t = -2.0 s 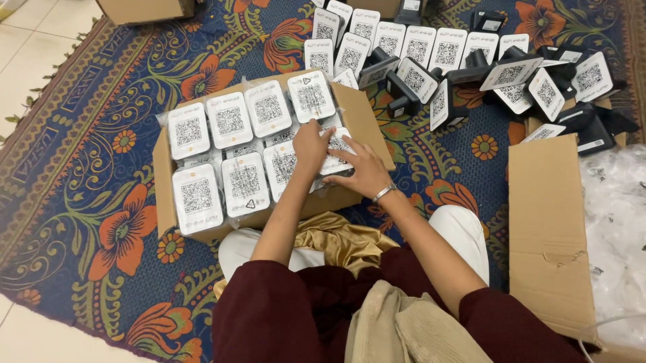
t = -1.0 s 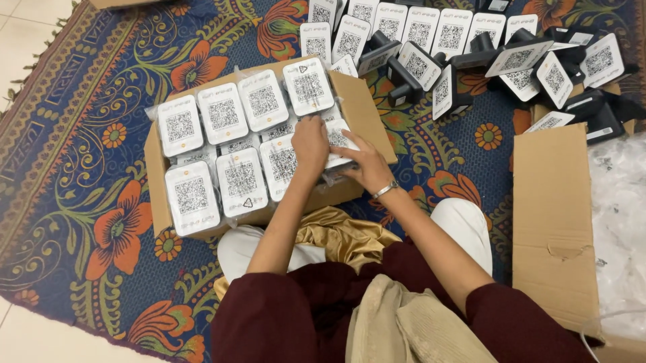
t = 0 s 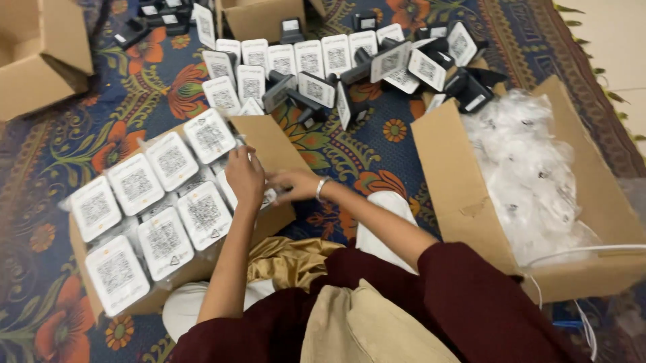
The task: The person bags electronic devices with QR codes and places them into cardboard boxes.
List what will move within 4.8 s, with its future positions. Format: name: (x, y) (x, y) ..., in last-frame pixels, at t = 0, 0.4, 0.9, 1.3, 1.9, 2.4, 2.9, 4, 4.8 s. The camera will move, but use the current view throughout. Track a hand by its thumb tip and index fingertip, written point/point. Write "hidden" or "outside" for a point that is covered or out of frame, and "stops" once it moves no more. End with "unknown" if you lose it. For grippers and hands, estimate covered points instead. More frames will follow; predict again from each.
clear plastic bag: hidden hidden (510, 164) (405, 132) (332, 185) (336, 195) (333, 193) (334, 202) (346, 198)
left hand: (254, 157)/(252, 153) (432, 142)/(435, 135) (451, 180)/(452, 171) (364, 182)/(353, 167) (289, 214)/(285, 208) (275, 211)/(280, 215) (260, 200)/(264, 201) (255, 196)/(259, 193) (277, 185)/(270, 177)
right hand: (277, 202)/(266, 184) (484, 113)/(485, 107) (500, 158)/(501, 151) (433, 149)/(430, 143) (367, 186)/(364, 170) (366, 183)/(373, 179) (382, 184)/(382, 176) (367, 197)/(359, 166) (392, 189)/(388, 153)

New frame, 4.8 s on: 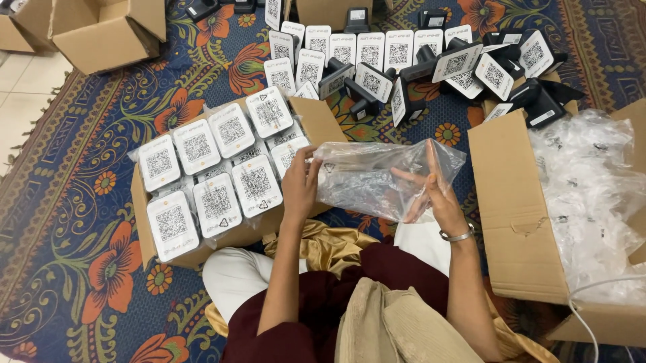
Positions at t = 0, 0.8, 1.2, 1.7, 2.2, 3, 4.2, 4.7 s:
clear plastic bag: (386, 179) (388, 179) (379, 171) (393, 163) (379, 148) (334, 128) (396, 172) (403, 198)
black and white QR code device: (360, 99) (360, 99) (360, 99) (360, 99) (360, 99) hidden (486, 157) (428, 178)
left hand: (320, 158)/(313, 150) (322, 151)/(324, 153) (305, 129)/(301, 129) (420, 203)/(414, 173) (339, 131)/(340, 137) (310, 126)/(320, 118) (377, 149)/(402, 139) (394, 150)/(409, 130)
right hand: (435, 173)/(435, 141) (442, 172)/(439, 141) (433, 174)/(429, 143) (445, 180)/(423, 153) (400, 190)/(384, 172) (367, 92)/(373, 94) (512, 174)/(494, 164) (473, 169)/(463, 170)

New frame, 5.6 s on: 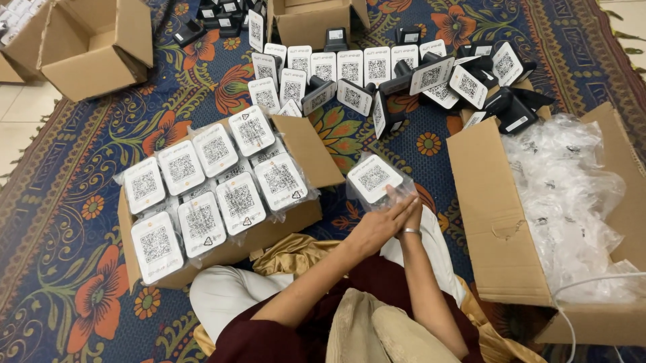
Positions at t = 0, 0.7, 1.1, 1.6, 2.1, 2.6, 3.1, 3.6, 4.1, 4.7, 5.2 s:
clear plastic bag: (378, 184) (353, 221) (353, 212) (366, 196) (365, 210) (367, 216) (359, 206) (212, 224) (74, 209) (91, 184) (112, 180)
black and white QR code device: (376, 179) (354, 233) (346, 227) (360, 215) (360, 219) (364, 220) (359, 209) (231, 219) (89, 202) (99, 180) (115, 178)
left hand: (385, 223)/(413, 197) (357, 212)/(374, 192) (340, 207)/(349, 192) (340, 182)/(328, 153) (360, 186)/(357, 185) (371, 214)/(363, 202) (350, 203)/(339, 205) (230, 236)/(232, 227) (120, 209)/(127, 205) (141, 182)/(144, 192) (112, 183)/(103, 193)
right hand: (390, 185)/(390, 187) (364, 211)/(364, 212) (366, 215)/(373, 207) (383, 189)/(402, 160) (368, 188)/(370, 180) (377, 182)/(379, 181) (388, 214)/(403, 204) (267, 212)/(269, 170) (183, 240)/(175, 212) stops

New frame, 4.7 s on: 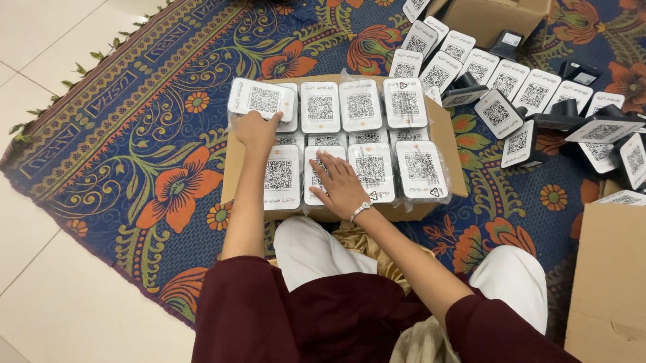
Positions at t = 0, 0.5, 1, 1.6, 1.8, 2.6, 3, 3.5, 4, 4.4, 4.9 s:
clear plastic bag: (261, 102) (263, 102) (271, 98) (274, 100) (276, 103) (261, 117) stops
black and white QR code device: (262, 100) (263, 100) (271, 96) (274, 99) (276, 102) (262, 114) stops
clear plastic bag with black print: hidden hidden hidden hidden hidden hidden outside outside (491, 213) (480, 242) (474, 235)
left hand: (281, 115)/(275, 125) (248, 102)/(234, 107) (253, 99)/(245, 109) (261, 104)/(247, 89) (261, 105)/(248, 90) (565, 201)/(570, 187) outside (594, 264)/(568, 219) (430, 213)/(431, 208) (427, 211)/(423, 209) (417, 186)/(408, 179)
right hand: (311, 188)/(312, 159) (310, 189)/(311, 160) (313, 188)/(315, 158) (312, 190)/(314, 160) (311, 192)/(313, 162) (611, 234)/(609, 225) (642, 326)/outside outside (538, 225)/(556, 214) (559, 237)/(565, 226) (531, 247)/(510, 238)

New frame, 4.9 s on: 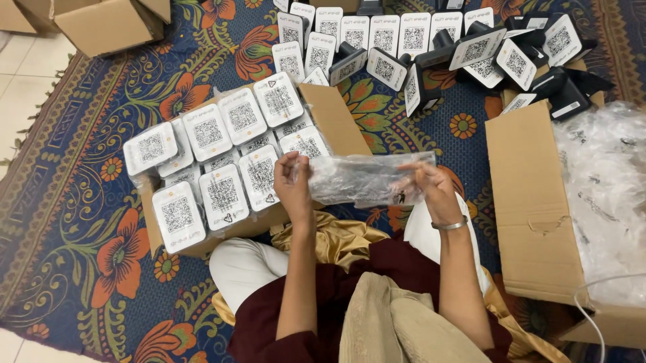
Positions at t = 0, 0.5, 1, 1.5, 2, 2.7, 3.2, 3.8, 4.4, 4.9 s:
clear plastic bag with black print: (369, 179) (390, 184) (384, 172) (395, 147) (395, 147) (384, 134) (379, 145) (383, 158) (398, 192) (383, 186)
black and white QR code device: (414, 91) (414, 91) (414, 91) (414, 91) (414, 91) (411, 86) (398, 134) (467, 160) (435, 161) (398, 183)
left hand: (303, 157)/(299, 154) (327, 171)/(333, 188) (318, 161)/(327, 159) (343, 146)/(314, 133) (416, 181)/(430, 157) (354, 132)/(359, 121) (363, 126)/(360, 121) (368, 144)/(367, 127) (386, 160)/(397, 136) (394, 183)/(404, 151)
right hand: (415, 170)/(402, 169) (430, 163)/(411, 149) (432, 161)/(414, 146) (464, 158)/(443, 129) (462, 165)/(429, 142) (405, 101)/(425, 83) (393, 138)/(410, 133) (474, 173)/(480, 162) (482, 160)/(461, 160) (422, 180)/(416, 187)

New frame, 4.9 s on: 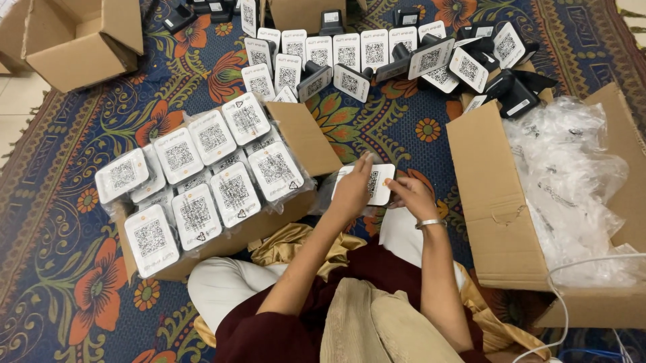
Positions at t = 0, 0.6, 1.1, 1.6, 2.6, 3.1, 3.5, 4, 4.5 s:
clear plastic bag with black print: (351, 189) (351, 198) (344, 200) (360, 189) (352, 206) (352, 213) (349, 212) (158, 231) (116, 231)
black and white QR code device: (365, 185) (341, 201) (336, 216) (349, 206) (350, 212) (351, 216) (346, 214) (147, 231) (112, 231)
left hand: (361, 185)/(368, 153) (370, 205)/(373, 173) (333, 185)/(343, 179) (335, 142)/(340, 134) (351, 194)/(352, 178) (355, 203)/(350, 188) (325, 190)/(318, 179) (120, 252)/(140, 234) (94, 237)/(99, 234)
right hand: (388, 180)/(384, 188) (368, 188)/(371, 185) (359, 194)/(356, 196) (407, 165)/(411, 162) (354, 189)/(358, 185) (360, 192)/(360, 188) (362, 182)/(356, 185) (186, 210)/(186, 183) (146, 232)/(144, 196)

